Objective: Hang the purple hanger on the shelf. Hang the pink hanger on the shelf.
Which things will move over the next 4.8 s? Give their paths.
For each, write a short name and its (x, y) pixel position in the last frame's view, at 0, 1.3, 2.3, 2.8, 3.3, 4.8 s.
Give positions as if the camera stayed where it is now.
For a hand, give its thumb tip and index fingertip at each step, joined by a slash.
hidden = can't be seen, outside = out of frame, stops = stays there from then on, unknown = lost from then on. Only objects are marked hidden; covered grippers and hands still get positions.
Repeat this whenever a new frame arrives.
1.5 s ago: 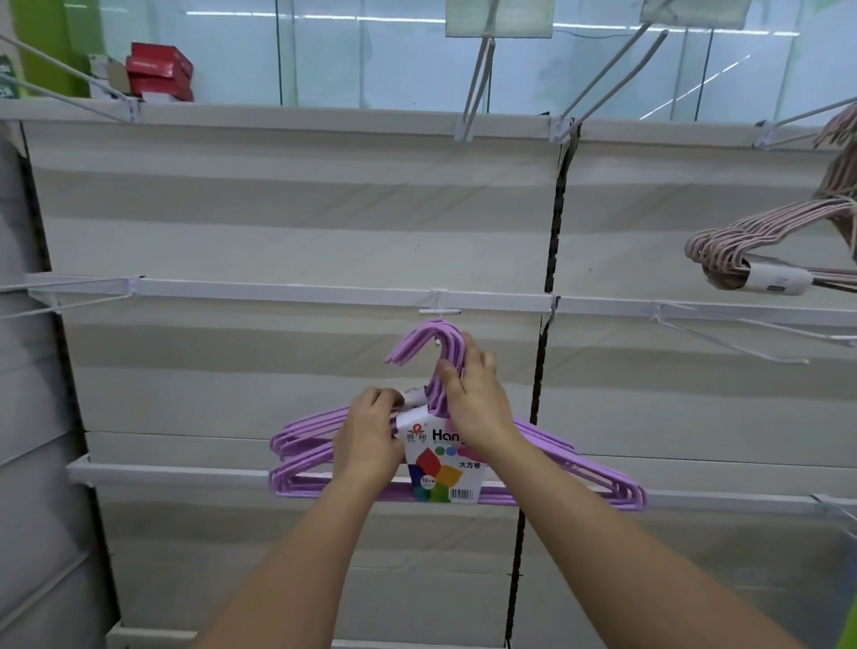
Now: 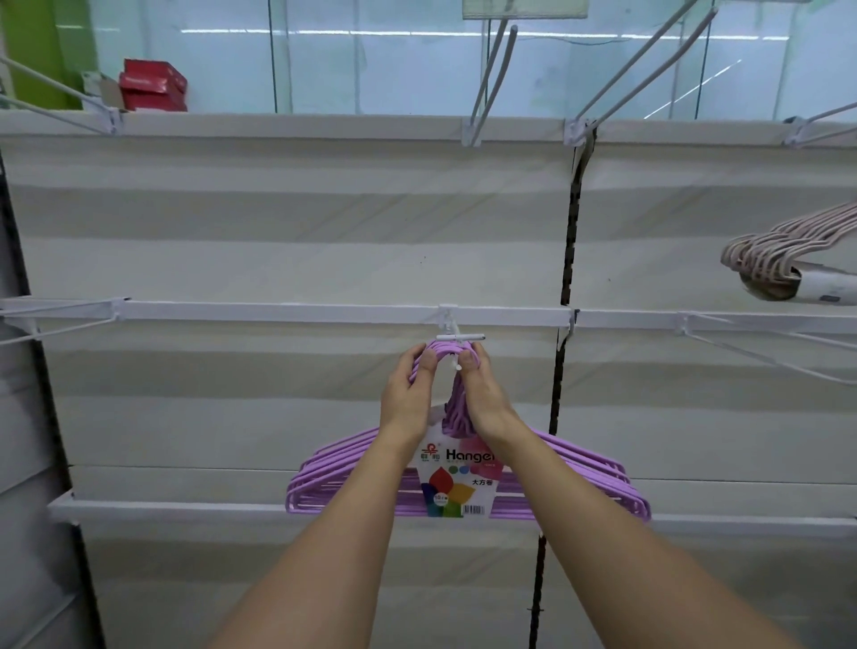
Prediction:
purple hanger bundle with label: (458, 462) (449, 435) (451, 430) (451, 430) hidden hidden
left hand: (431, 347)/(435, 343) (422, 358)/(407, 351) (525, 570)/(526, 580) outside unknown
right hand: (459, 342)/(469, 336) (474, 382)/(489, 374) (648, 635)/(671, 630) outside unknown

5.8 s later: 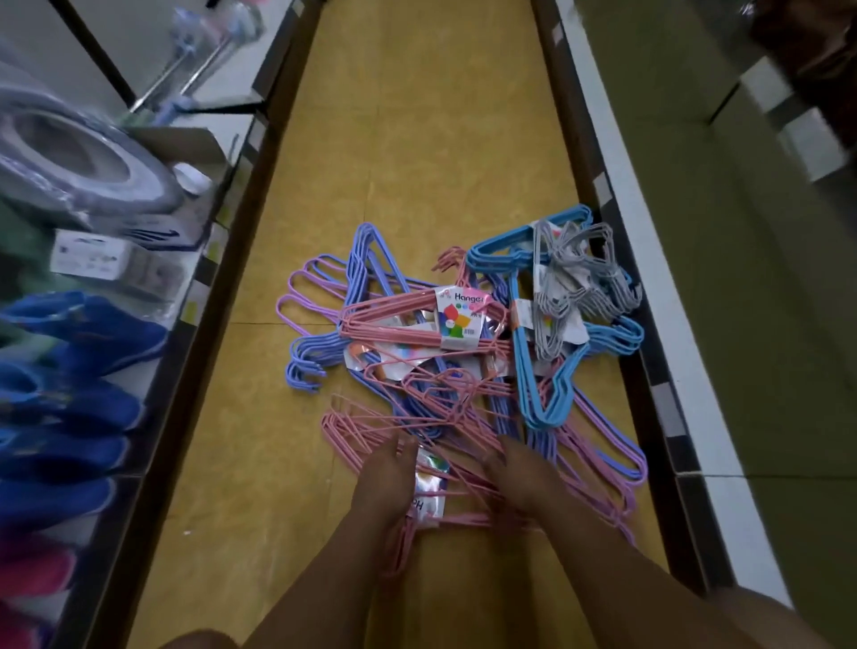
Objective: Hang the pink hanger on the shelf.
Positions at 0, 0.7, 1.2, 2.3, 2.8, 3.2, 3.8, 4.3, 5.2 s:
bunch of loose pink hangers: (462, 426) (457, 437) (448, 441) (498, 480) (479, 495) (470, 495) (460, 495) (458, 507) (470, 498)
left hand: (411, 436)/(398, 433) (430, 450)/(423, 418) (410, 429)/(399, 409) (491, 461)/(487, 416) (454, 468)/(452, 462) (444, 470)/(446, 451) (415, 482)/(415, 465) (443, 486)/(430, 478) (445, 467)/(442, 457)
right hand: (482, 452)/(499, 438) (477, 438)/(484, 421) (448, 436)/(446, 429) (519, 474)/(516, 463) (547, 486)/(561, 491) (550, 474)/(558, 467) (500, 494)/(540, 468) (482, 514)/(540, 454) (565, 572)/(579, 576)

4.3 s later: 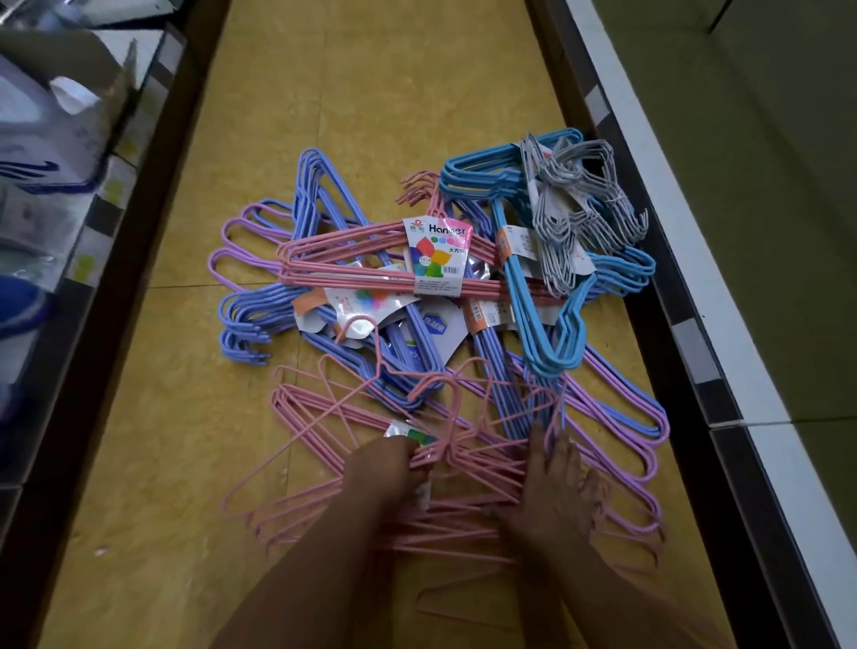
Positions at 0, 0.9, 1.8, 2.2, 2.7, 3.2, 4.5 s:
bunch of loose pink hangers: (449, 488) (462, 477) (458, 470) (463, 490) (464, 491) (470, 479) (433, 460)
left hand: (427, 464)/(411, 457) (428, 441)/(424, 429) (432, 456)/(422, 446) (435, 478)/(421, 463) (436, 472)/(437, 446) (440, 470)/(440, 443) (422, 461)/(393, 425)
right hand: (479, 495)/(546, 416) (583, 555)/(601, 558) (506, 431)/(513, 434) (526, 420)/(533, 423) (483, 456)/(533, 409) (535, 464)/(540, 441) (462, 425)/(471, 407)

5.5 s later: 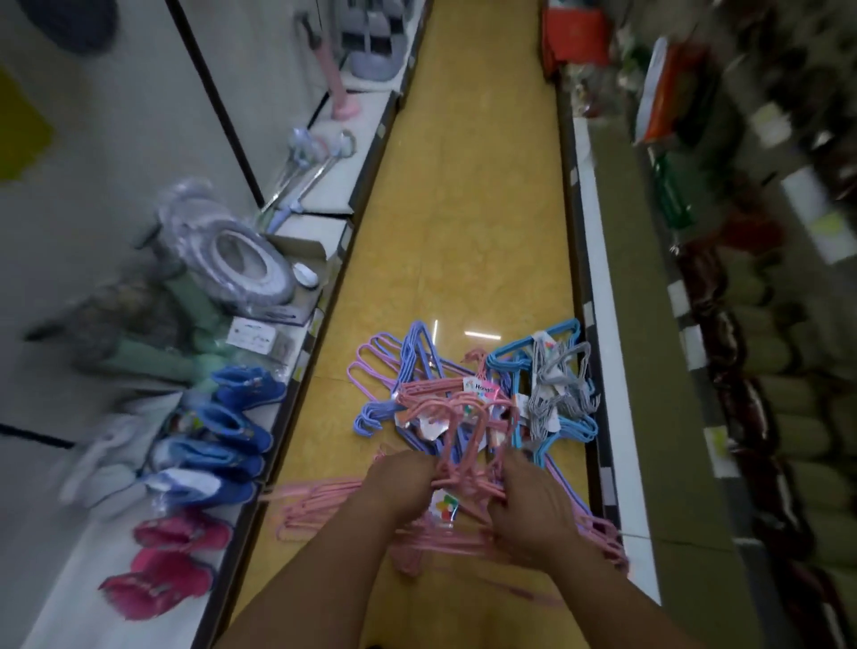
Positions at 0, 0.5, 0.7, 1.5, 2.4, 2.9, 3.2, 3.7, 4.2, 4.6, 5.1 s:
bunch of loose pink hangers: (462, 498) (386, 466) (332, 511) (357, 607) outside outside outside outside outside outside outside
left hand: (431, 475)/(429, 469) (332, 444)/(330, 431) (251, 491)/(262, 474) (301, 565)/(282, 596) outside outside unknown
right hand: (492, 497)/(493, 472) (420, 422)/(422, 410) (368, 450)/(369, 435) (380, 529)/(392, 540) (410, 580)/(419, 553) (383, 572)/(348, 437) (373, 529)/(345, 484) (393, 422)/(399, 421) (463, 329)/(440, 287) (386, 323)/(368, 299) (304, 526)/(266, 497)

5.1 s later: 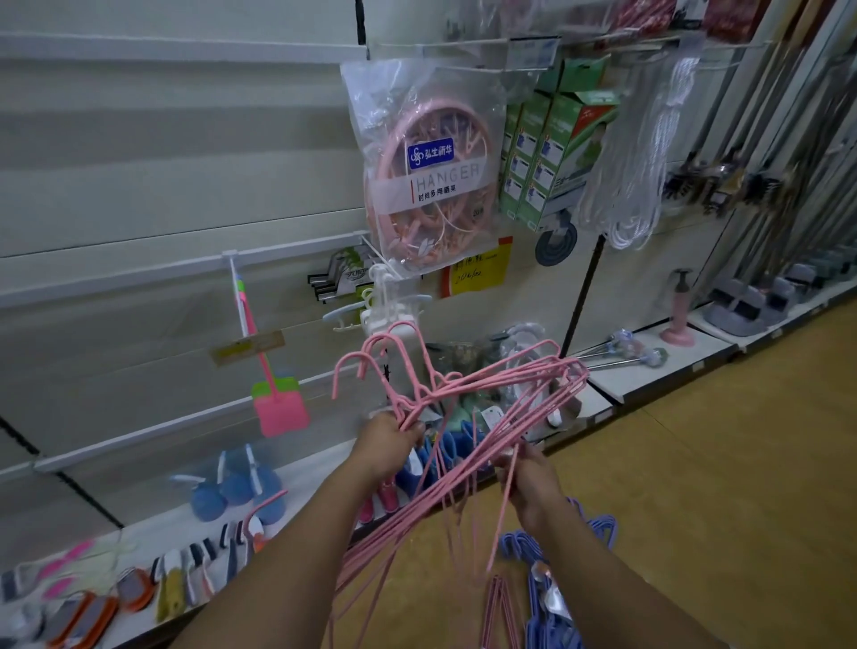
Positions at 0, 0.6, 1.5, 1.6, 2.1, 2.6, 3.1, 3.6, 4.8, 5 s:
bunch of loose pink hangers: (435, 455) (419, 471) (104, 576) (52, 607) outside outside outside outside outside outside
left hand: (419, 425)/(423, 442) (400, 450)/(405, 468) (45, 581)/(60, 601) outside/(5, 634) outside outside outside outside outside outside
right hand: (503, 460)/(497, 444) (501, 450)/(456, 501) (143, 645)/(130, 645) (99, 645)/outside outside outside outside outside outside outside

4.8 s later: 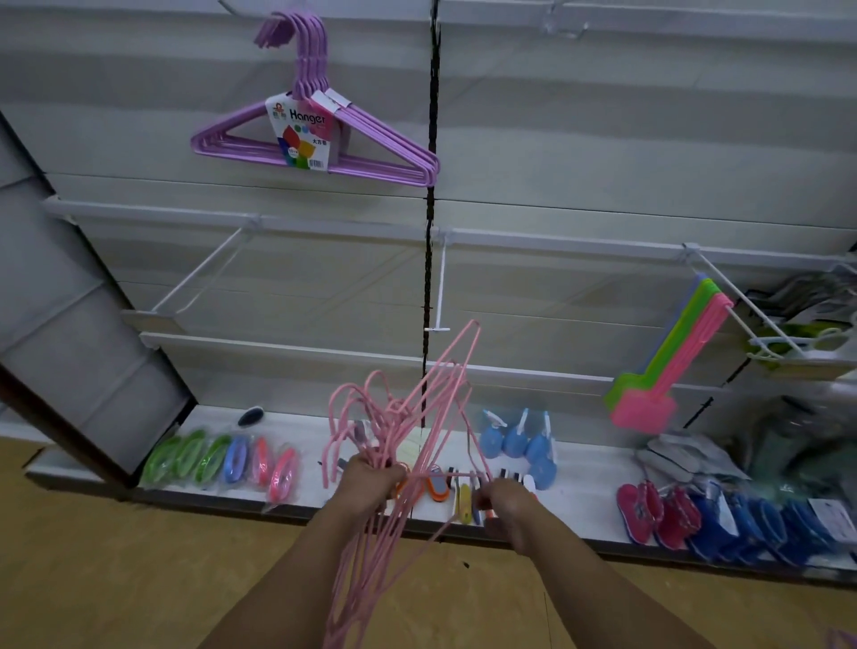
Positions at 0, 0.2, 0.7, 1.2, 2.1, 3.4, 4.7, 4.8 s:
bunch of loose pink hangers: (395, 462) (392, 466) (398, 488) (423, 483) (480, 464) (316, 368) outside outside
left hand: (402, 473)/(398, 476) (399, 475)/(393, 489) (388, 501)/(382, 511) (429, 499)/(425, 502) (478, 494)/(483, 489) (296, 394)/(287, 383) outside outside
right hand: (477, 499)/(470, 503) (518, 495)/(513, 504) (583, 506)/(582, 494) (564, 464)/(550, 470) (514, 463)/(497, 490) (390, 310)/(405, 333) outside outside

